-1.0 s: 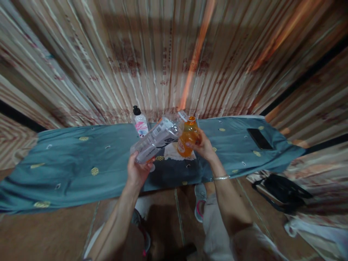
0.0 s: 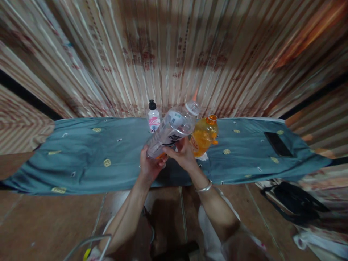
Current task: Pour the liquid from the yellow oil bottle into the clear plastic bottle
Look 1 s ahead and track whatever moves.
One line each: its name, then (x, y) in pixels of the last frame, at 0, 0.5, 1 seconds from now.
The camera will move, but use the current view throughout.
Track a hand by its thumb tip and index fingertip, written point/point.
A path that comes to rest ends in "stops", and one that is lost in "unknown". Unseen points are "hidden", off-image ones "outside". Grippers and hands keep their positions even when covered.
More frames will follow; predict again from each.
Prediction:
clear plastic bottle: (171, 130) (168, 130) (161, 131)
left hand: (149, 142)/(160, 146) (150, 140)/(156, 139) (160, 149)/(151, 139)
right hand: (159, 148)/(169, 132) (158, 140)/(167, 128) (155, 144)/(166, 129)

